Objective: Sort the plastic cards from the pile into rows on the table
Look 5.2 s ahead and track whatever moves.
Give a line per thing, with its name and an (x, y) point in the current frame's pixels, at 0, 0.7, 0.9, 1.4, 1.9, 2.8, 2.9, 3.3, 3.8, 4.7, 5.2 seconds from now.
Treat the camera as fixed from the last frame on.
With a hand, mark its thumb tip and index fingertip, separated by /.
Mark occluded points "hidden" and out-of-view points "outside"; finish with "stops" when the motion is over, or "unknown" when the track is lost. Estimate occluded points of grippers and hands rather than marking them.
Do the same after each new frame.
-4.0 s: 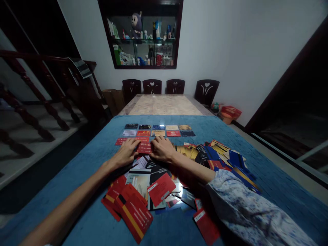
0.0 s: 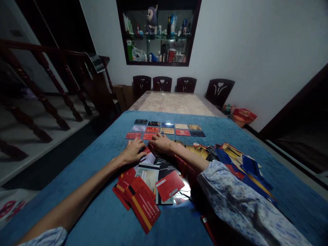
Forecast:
red card with gold stripe and white text: (147, 150) (147, 152) (145, 151) (141, 151) (141, 150) (142, 147) (143, 147) (143, 147) (143, 146) (138, 136) (133, 132)
left hand: (147, 153)/(146, 151) (146, 155)/(147, 151) (139, 155)/(143, 150) (136, 154)/(141, 150) (138, 153)/(140, 151) (135, 150)/(138, 151) (134, 150)/(138, 150) (135, 149)/(141, 145) (136, 150)/(143, 143) (134, 141)/(137, 130) (128, 138)/(132, 128)
right hand: (152, 149)/(149, 146) (151, 149)/(150, 146) (152, 151)/(150, 148) (147, 155)/(149, 150) (147, 153)/(148, 149) (151, 147)/(149, 145) (153, 147)/(149, 143) (154, 147)/(149, 141) (154, 148)/(149, 142) (148, 139)/(145, 132) (139, 136)/(140, 131)

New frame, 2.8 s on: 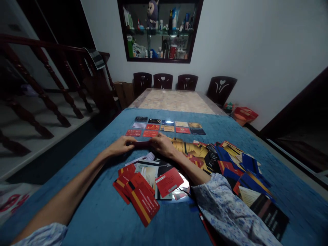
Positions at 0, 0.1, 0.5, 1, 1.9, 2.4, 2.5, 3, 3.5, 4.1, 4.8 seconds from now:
red card with gold stripe and white text: (142, 144) (143, 144) (143, 144) (143, 143) (138, 133) (133, 129) (133, 130) stops
left hand: (135, 147)/(138, 148) (134, 147)/(138, 147) (135, 146)/(141, 142) (136, 147)/(143, 140) (134, 138)/(137, 128) (128, 135)/(133, 125) (127, 135)/(132, 126) (127, 137)/(132, 131) (126, 136)/(132, 131) (130, 134)/(134, 131) (151, 136)/(157, 133)
right hand: (151, 144)/(149, 142) (153, 144)/(149, 140) (154, 144)/(149, 139) (153, 145)/(149, 139) (148, 136)/(145, 129) (139, 133)/(140, 128) (138, 134)/(140, 129) (137, 137)/(139, 133) (137, 135)/(139, 133) (146, 134)/(145, 131) (179, 134)/(176, 134)

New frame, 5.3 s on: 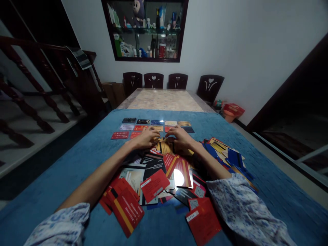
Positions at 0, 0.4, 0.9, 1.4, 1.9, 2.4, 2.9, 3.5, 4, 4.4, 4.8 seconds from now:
gold card with black stripe: (161, 141) (158, 141) (157, 139) (156, 139) (158, 136) (157, 134) (156, 135) (157, 134) (159, 133) (169, 127) (178, 122)
left hand: (153, 143)/(160, 141) (149, 144)/(155, 144) (151, 143)/(153, 143) (153, 139)/(155, 141) (150, 138)/(154, 139) (149, 135)/(157, 130) (149, 135)/(155, 132) (151, 140)/(156, 130) (153, 138)/(157, 132) (162, 132)/(164, 129) (172, 127)/(172, 125)
right hand: (168, 139)/(165, 139) (161, 140)/(159, 139) (159, 143)/(159, 141) (158, 140)/(158, 138) (162, 136)/(161, 137) (164, 136)/(161, 130) (163, 137)/(160, 131) (162, 140)/(161, 131) (163, 139)/(164, 132) (174, 133)/(173, 128) (183, 128)/(182, 123)

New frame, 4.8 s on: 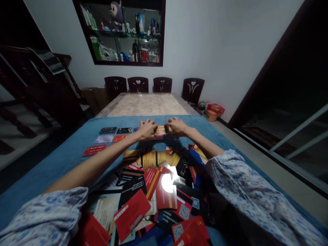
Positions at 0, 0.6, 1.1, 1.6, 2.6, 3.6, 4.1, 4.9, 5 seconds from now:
gold card with black stripe: (161, 130) (168, 126) (168, 128) stops
gold card with black stripe: hidden hidden hidden hidden (147, 159) (147, 159) (134, 154) stops
left hand: (155, 135)/(155, 133) (164, 130)/(164, 130) (164, 131)/(164, 131) (164, 132)/(164, 133) unknown
right hand: (167, 135)/(166, 130) (173, 130)/(172, 127) (174, 131)/(172, 129) (175, 131)/(171, 128) (176, 125)/(171, 126) (151, 140)/(146, 142) (136, 153)/(135, 151) (134, 160)/(134, 155) (134, 160)/(134, 155)

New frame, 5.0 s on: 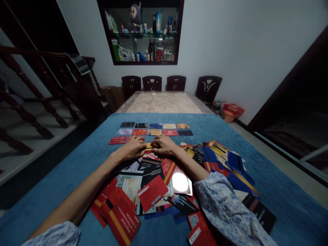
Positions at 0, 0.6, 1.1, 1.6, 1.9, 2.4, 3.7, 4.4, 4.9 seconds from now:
gold card with black stripe: (149, 146) (153, 146) (153, 147) (153, 142) (153, 141) (151, 142) (152, 140) (157, 133) (172, 126)
left hand: (144, 150)/(145, 152) (149, 150)/(150, 153) (148, 147)/(149, 149) (145, 143)/(150, 142) (143, 143)/(150, 138) (144, 145)/(152, 139) (145, 145)/(151, 136) (152, 139)/(155, 129) (167, 131)/(171, 125)
right hand: (151, 150)/(151, 146) (157, 150)/(155, 147) (161, 148)/(156, 146) (161, 141)/(159, 142) (161, 142)/(156, 137) (161, 142)/(156, 137) (160, 143)/(155, 135) (165, 137)/(162, 128) (179, 130)/(176, 124)

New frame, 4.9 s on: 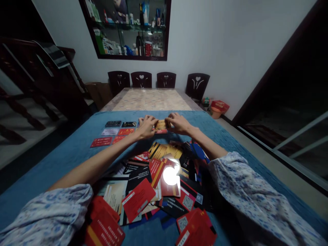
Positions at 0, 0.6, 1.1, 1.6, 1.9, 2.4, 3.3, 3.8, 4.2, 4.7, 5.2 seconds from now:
gold card with black stripe: (161, 125) (171, 121) (172, 122) stops
blue card: hidden hidden hidden hidden hidden hidden hidden (196, 150) (190, 148) (186, 151) (187, 150)
left hand: (156, 130)/(159, 124) (167, 125)/(167, 124) (167, 126)/(168, 126) (168, 126)/(168, 126) (168, 126)/(169, 125) (168, 123)/(171, 122) (184, 141)/(191, 139) (181, 151)/(196, 152) (181, 153)/(186, 153) (176, 153)/(182, 151) (178, 153)/(176, 155)
right hand: (168, 129)/(165, 122) (178, 124)/(174, 121) (179, 124)/(176, 123) (180, 124)/(175, 125) (179, 124)/(174, 124) (182, 124)/(176, 122) (195, 135)/(188, 135) (196, 141)/(192, 143) (192, 147)/(189, 145) (185, 156)/(183, 150) (185, 157)/(184, 151)

